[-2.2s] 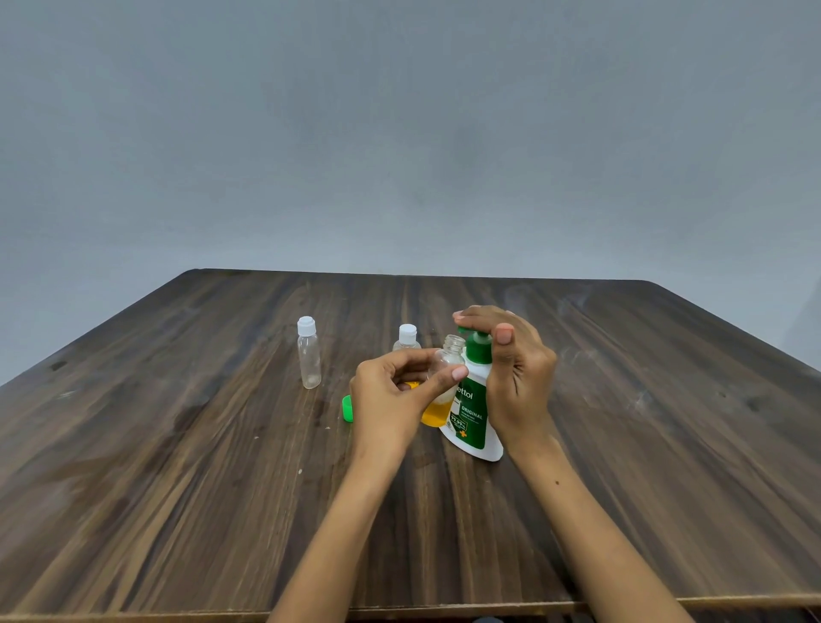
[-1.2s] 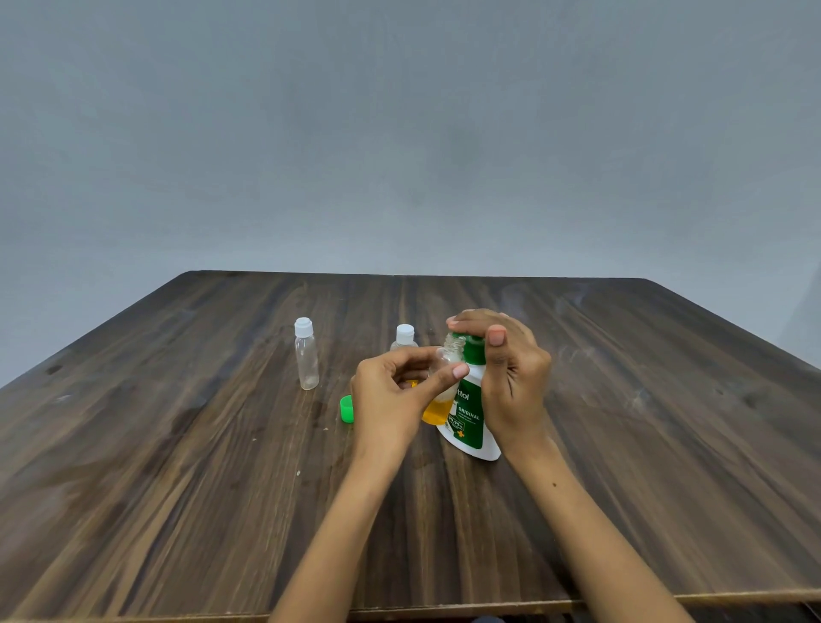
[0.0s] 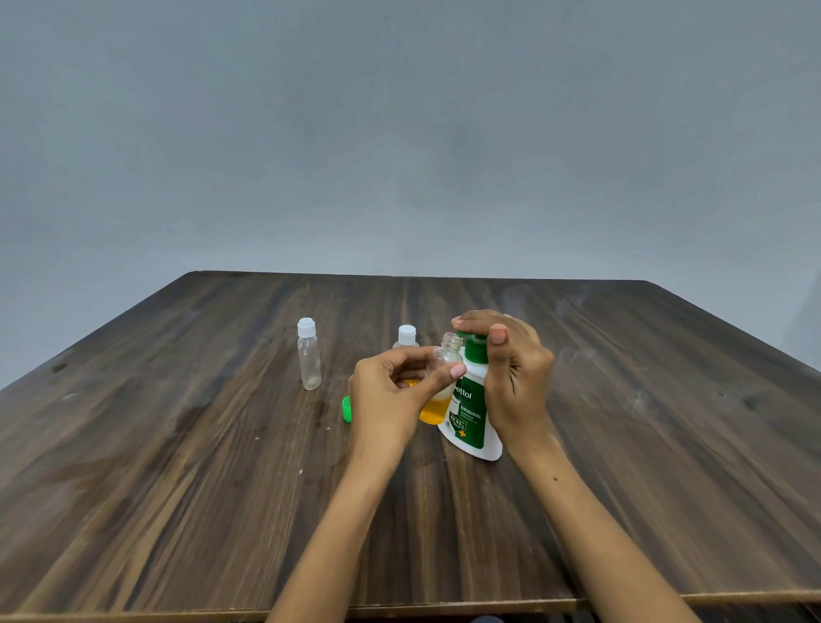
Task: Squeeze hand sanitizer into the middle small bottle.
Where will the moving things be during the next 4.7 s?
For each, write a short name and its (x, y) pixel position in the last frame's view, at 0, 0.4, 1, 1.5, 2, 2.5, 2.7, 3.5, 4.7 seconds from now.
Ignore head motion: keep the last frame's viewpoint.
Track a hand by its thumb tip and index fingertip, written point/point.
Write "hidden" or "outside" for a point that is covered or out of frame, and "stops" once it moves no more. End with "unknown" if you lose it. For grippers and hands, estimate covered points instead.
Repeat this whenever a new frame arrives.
right hand: (504, 320)/(461, 323) (507, 323)/(462, 323) (506, 314)/(463, 315) (506, 316)/(461, 315) (503, 315)/(462, 320) (503, 315)/(462, 319) (498, 309)/(460, 307) (498, 316)/(462, 306) (503, 316)/(461, 318)

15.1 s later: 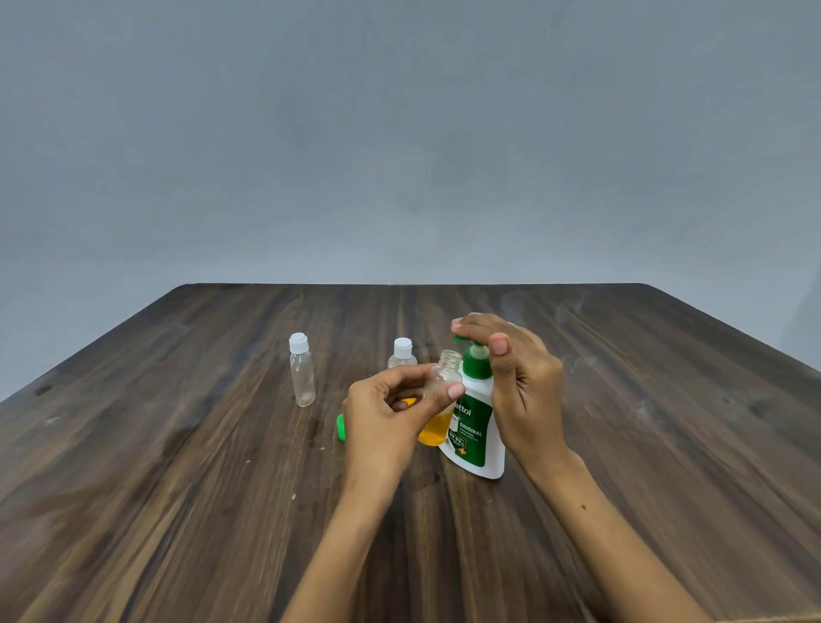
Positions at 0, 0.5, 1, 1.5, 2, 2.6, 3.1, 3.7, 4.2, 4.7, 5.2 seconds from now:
right hand: (510, 329)/(462, 325) (508, 330)/(460, 327) (485, 338)/(459, 320) (486, 337)/(461, 320) (494, 332)/(460, 324) (499, 333)/(460, 333) (501, 334)/(459, 327) stops

